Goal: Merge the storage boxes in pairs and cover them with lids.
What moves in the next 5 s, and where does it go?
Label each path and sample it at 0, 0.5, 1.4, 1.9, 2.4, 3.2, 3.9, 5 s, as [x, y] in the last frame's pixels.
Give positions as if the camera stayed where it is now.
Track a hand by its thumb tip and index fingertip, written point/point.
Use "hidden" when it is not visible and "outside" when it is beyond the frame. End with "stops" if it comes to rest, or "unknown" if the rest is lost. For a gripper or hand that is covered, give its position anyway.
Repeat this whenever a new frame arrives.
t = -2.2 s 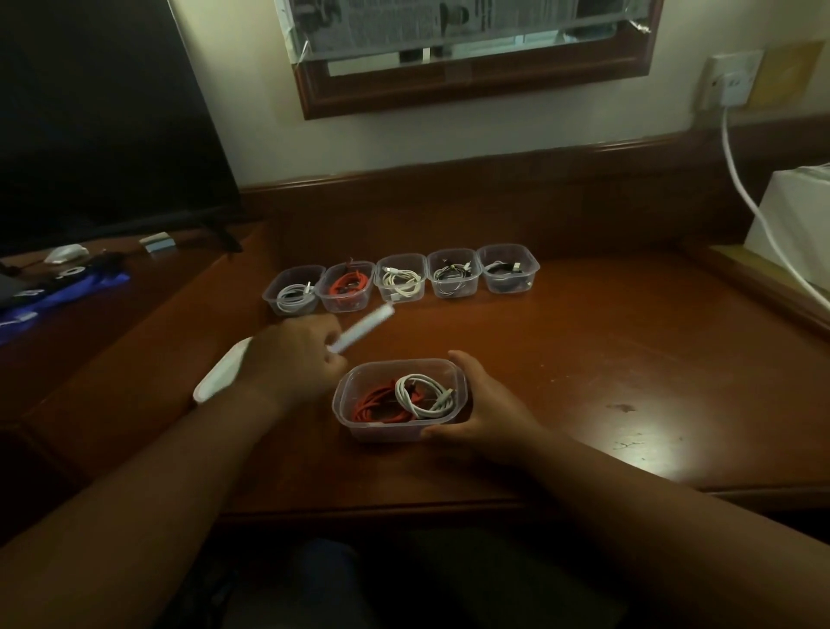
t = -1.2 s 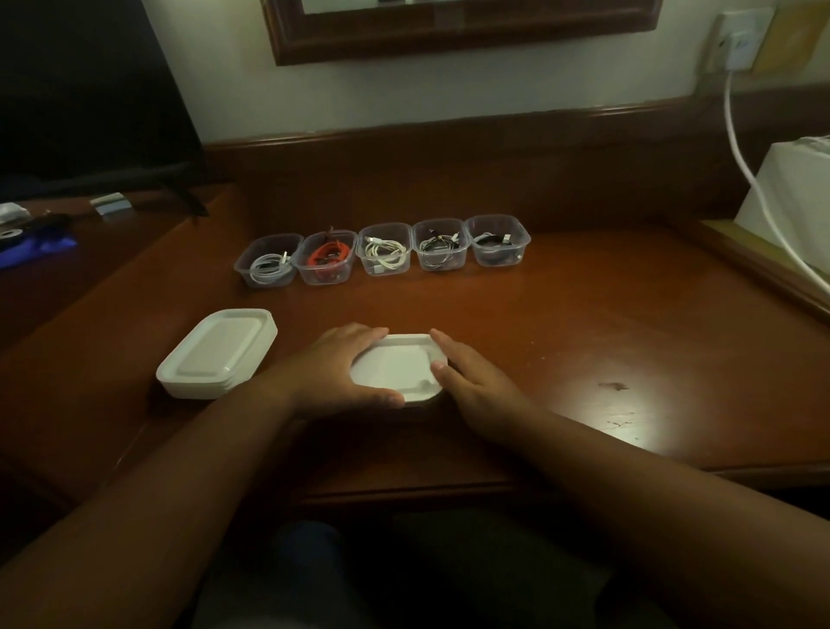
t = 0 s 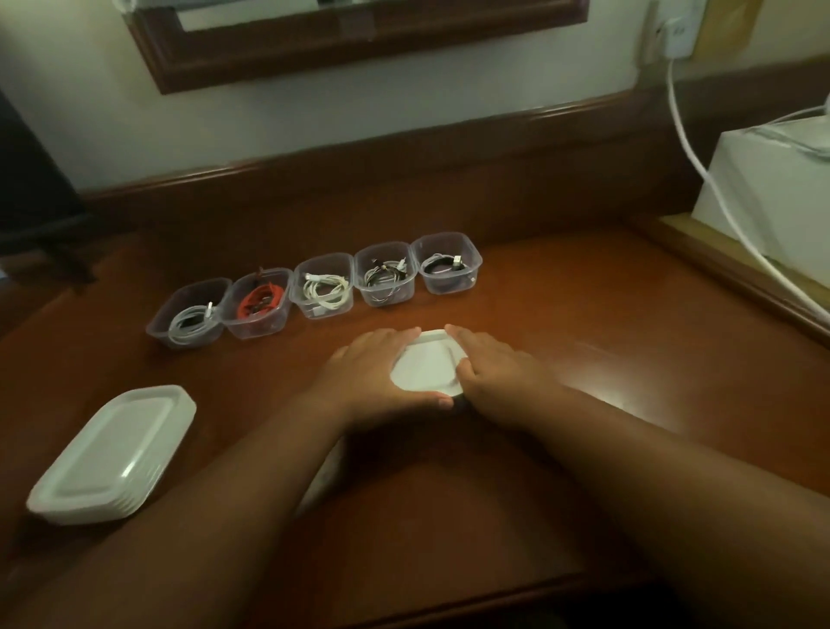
clear box with red and white cables: [431, 396] [543, 317] [518, 286] stops
clear box with black and white cables: [446, 262] [449, 257] [381, 356] [317, 449] [304, 450] [302, 450] [321, 461] [355, 463]
white plastic lid: [428, 363] [546, 296] [515, 264] stops
white plastic lid: [113, 447] [113, 447] [113, 447] [113, 447] [147, 437] [182, 386] [325, 419] [359, 433]
left hand: [452, 400]/[421, 325] [455, 285]/[447, 269] [404, 397]/[400, 391] [316, 494]/[303, 388] [168, 412]/[154, 398] [177, 425]/[186, 386] [340, 457]/[317, 379] [361, 425]/[360, 377]
right hand: [457, 355]/[447, 319] [572, 303]/[574, 287] [422, 350]/[434, 332] [344, 411]/[367, 369] [323, 492]/[359, 375] [327, 489]/[359, 374] [344, 429]/[359, 371] [370, 468]/[363, 391]

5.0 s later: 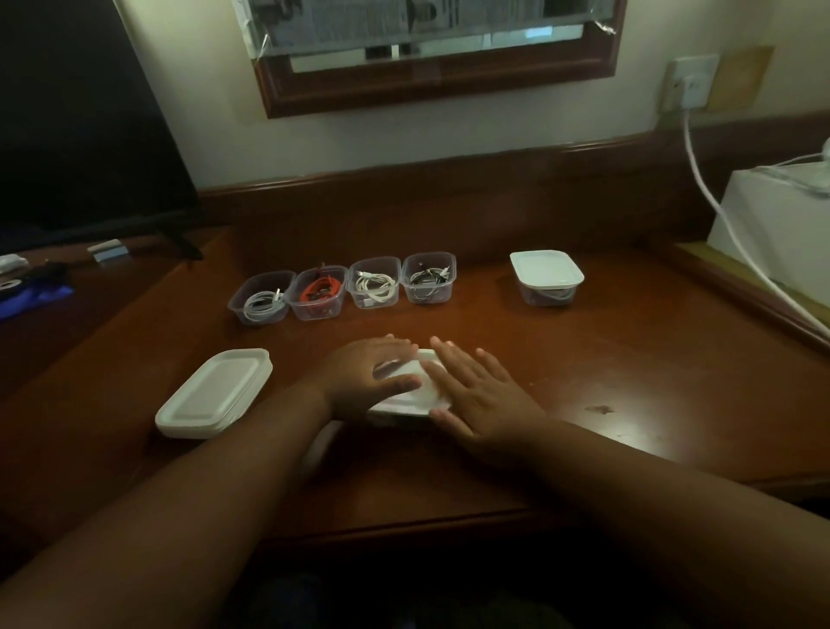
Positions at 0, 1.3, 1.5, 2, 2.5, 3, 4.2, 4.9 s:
clear box with black and white cables: [412, 406] [490, 293] stops
clear box with dark and white cables: [428, 278] [429, 315] [420, 359] [376, 396] [368, 393] [367, 392] [380, 408] [390, 408]
white plastic lid: [415, 384] [489, 274] stops
white plastic lid: [214, 389] [214, 389] [214, 389] [214, 389] [231, 390] [239, 377] [377, 379] [387, 378]
left hand: [421, 372]/[413, 347] [431, 345]/[438, 328] [441, 375]/[457, 342] [378, 427]/[354, 345] [257, 362]/[239, 347] [244, 382]/[233, 378] [398, 411]/[369, 346] [402, 410]/[374, 349]
right hand: [426, 408]/[420, 352] [439, 329]/[463, 297] [462, 357]/[472, 325] [396, 374]/[416, 339] [388, 423]/[413, 342] [389, 422]/[409, 344] [405, 373]/[413, 342] [410, 379]/[412, 343]

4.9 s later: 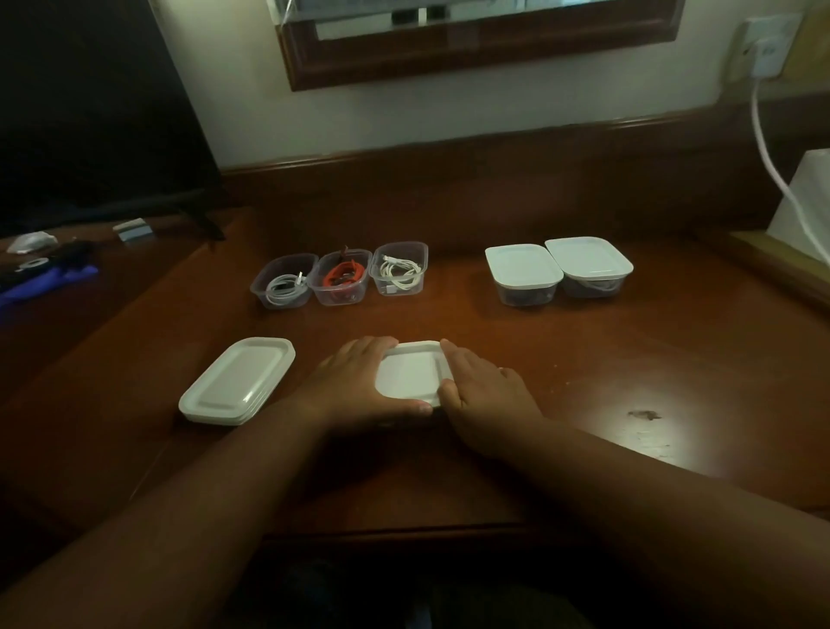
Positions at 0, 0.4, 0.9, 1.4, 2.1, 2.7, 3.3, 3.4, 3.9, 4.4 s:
clear box with dark and white cables: [415, 403] [452, 394] [574, 339] [563, 316] stops
clear box with white and black cables: [284, 281] [284, 281] [284, 281] [284, 281] [286, 295] [378, 342] [412, 376] stops
white plastic lid: [412, 372] [455, 367] [578, 316] [562, 295] stops
white plastic lid: [237, 377] [237, 377] [237, 377] [237, 377] [237, 377] [237, 377] [250, 372] [250, 373] [233, 372] [381, 340]
left hand: [429, 407]/[399, 340] [444, 332]/[449, 332] [492, 277]/[498, 284] [327, 273]/[330, 276] [291, 307]/[296, 302] [398, 375]/[405, 361] [265, 388]/[268, 377] [261, 391]/[267, 376] [244, 392]/[264, 387] [398, 363]/[401, 319]
right hand: [437, 374]/[440, 335] [467, 421]/[448, 366] [538, 359]/[530, 315] [512, 332]/[517, 287] [396, 330]/[398, 312] [406, 404]/[414, 330] [400, 435]/[407, 335] [399, 435]/[407, 334] [397, 431]/[408, 334] [397, 438]/[415, 330]

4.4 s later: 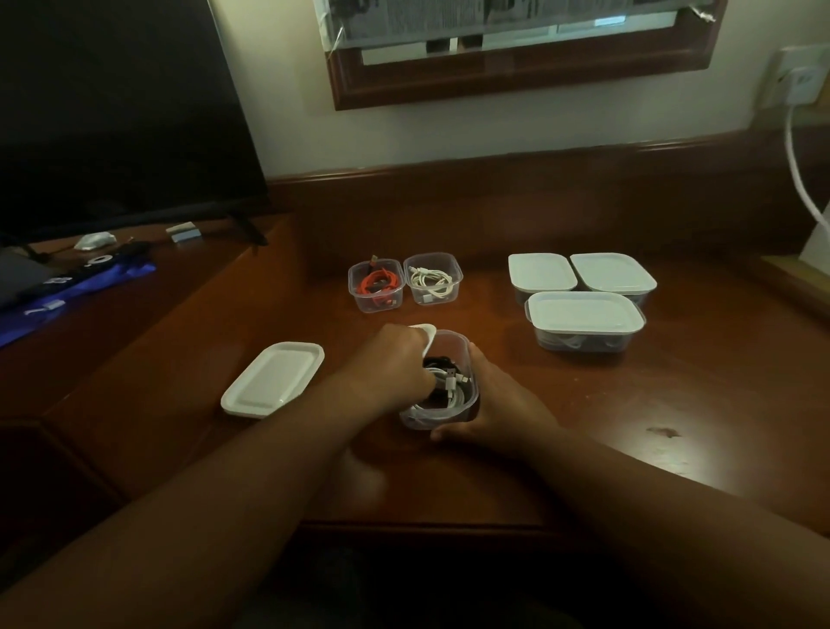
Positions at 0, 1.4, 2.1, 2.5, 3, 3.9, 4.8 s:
clear box with white and black cables: [440, 381] [426, 394] [441, 398] [435, 401] [380, 366] [322, 295] [318, 293]
clear box with red cable: [376, 284] [376, 284] [376, 284] [376, 284] [376, 284] [376, 281] [446, 380]
white plastic lid: [411, 345] [433, 366] [442, 375] [437, 372] [378, 343] [320, 278] [317, 277]
left hand: [425, 368]/[429, 326] [468, 390]/[436, 324] [471, 404]/[449, 331] [473, 382]/[462, 339] [398, 391]/[405, 335] [311, 304]/[323, 270] [298, 393]/[297, 386]
right hand: [421, 437]/[442, 338] [462, 367]/[461, 343] [456, 362]/[455, 355] [457, 367]/[455, 347] [427, 303]/[428, 314] [376, 318]/[365, 293] [455, 418]/[476, 364]

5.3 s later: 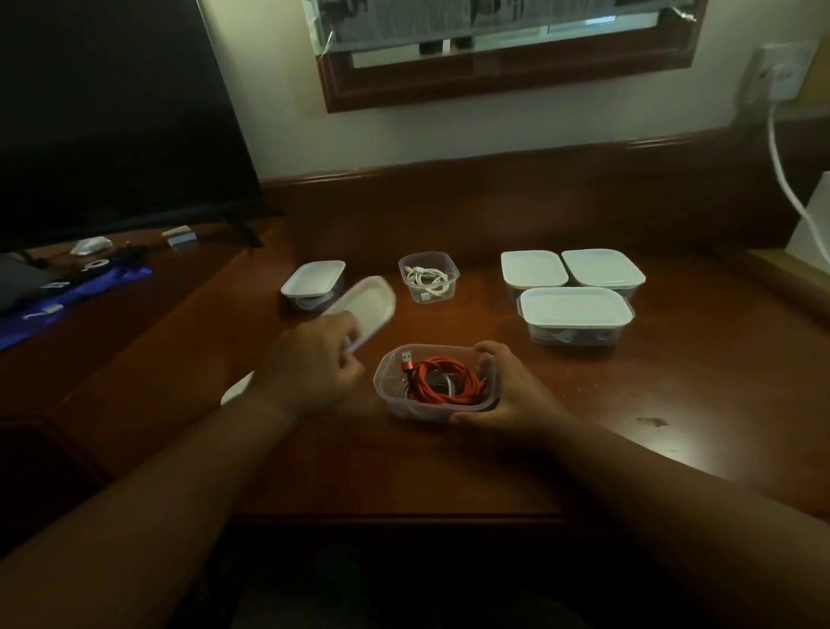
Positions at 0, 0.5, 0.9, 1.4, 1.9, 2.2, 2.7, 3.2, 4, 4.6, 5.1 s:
clear box with red cable: [437, 383] [446, 398] [449, 395] [444, 404] [456, 390] [431, 378] [359, 310] [368, 289] stops
clear box with white cables: [428, 276] [428, 276] [428, 276] [428, 276] [428, 276] [428, 276] [428, 276] [429, 272] [441, 298] [427, 392] [436, 408]
white plastic lid: [357, 314] [444, 372] [448, 368] [447, 374] [451, 363] [424, 357] [358, 291] [367, 272] stops
white plastic lid: [240, 386] [240, 386] [240, 386] [240, 386] [240, 386] [240, 386] [240, 386] [240, 386] [283, 341] [303, 402] [423, 417]
left hand: [348, 353]/[353, 338] [447, 387]/[434, 376] [460, 394]/[454, 351] [468, 400]/[449, 339] [477, 381]/[437, 332] [430, 418]/[444, 355] [365, 323]/[360, 285] [374, 301]/[365, 269] [326, 353]/[317, 350] [350, 386]/[352, 373] [440, 414]/[446, 406]
right hand: [450, 421]/[470, 342] [453, 418]/[486, 326] [454, 393]/[479, 332] [476, 368]/[477, 338] [480, 380]/[471, 323] [451, 334]/[478, 344] [413, 309]/[411, 275] [414, 310]/[413, 279] [438, 338]/[430, 313] [453, 435]/[463, 392] [455, 430]/[468, 349]

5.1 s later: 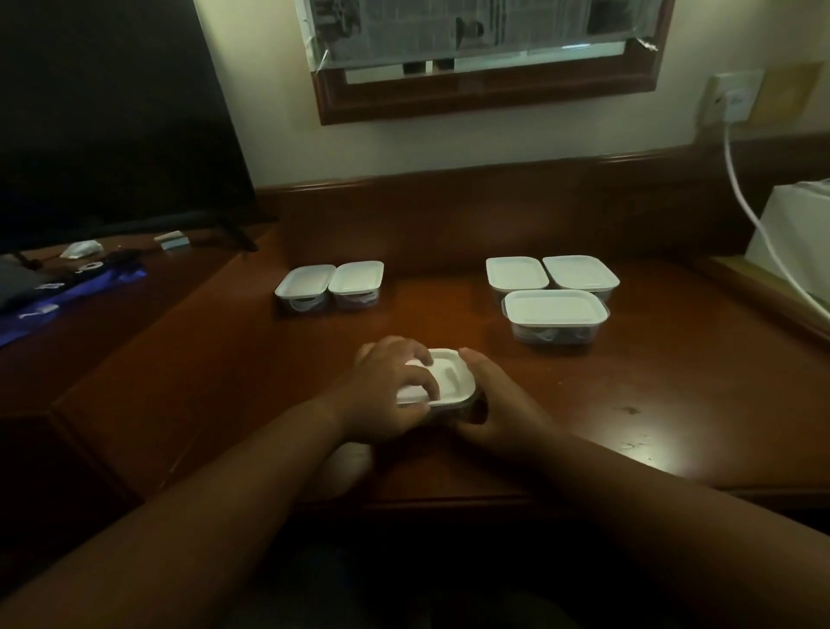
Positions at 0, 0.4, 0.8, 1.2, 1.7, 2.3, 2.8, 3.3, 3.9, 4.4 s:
clear box with dark and white cables: [554, 327] [554, 327] [554, 327] [554, 327] [554, 327] [554, 327] [550, 322] [548, 322] [513, 333] [421, 354]
clear box with white cables: [428, 401] [434, 399] [439, 400] [434, 406] [429, 404] [420, 380] [411, 304] [412, 285] stops
white plastic lid: [555, 307] [555, 307] [555, 307] [555, 307] [555, 307] [555, 307] [552, 306] [549, 306] [515, 314] [420, 334]
white plastic lid: [425, 377] [435, 373] [441, 374] [432, 383] [426, 379] [418, 360] [409, 287] [411, 272] stops
left hand: [432, 404]/[437, 398] [459, 397]/[433, 342] [461, 403]/[436, 347] [461, 404]/[434, 345] [455, 383]/[434, 341] [403, 408]/[427, 352] [415, 316]/[414, 288] [415, 293]/[412, 273] [496, 358]/[518, 305] [442, 368]/[438, 330]
right hand: [446, 420]/[457, 345] [464, 377]/[471, 344] [462, 381]/[467, 343] [432, 355]/[437, 359] [430, 357]/[439, 355] [499, 328]/[503, 308] [510, 345]/[516, 322] [510, 345]/[514, 324] [503, 346]/[500, 338] [493, 320]/[494, 283]

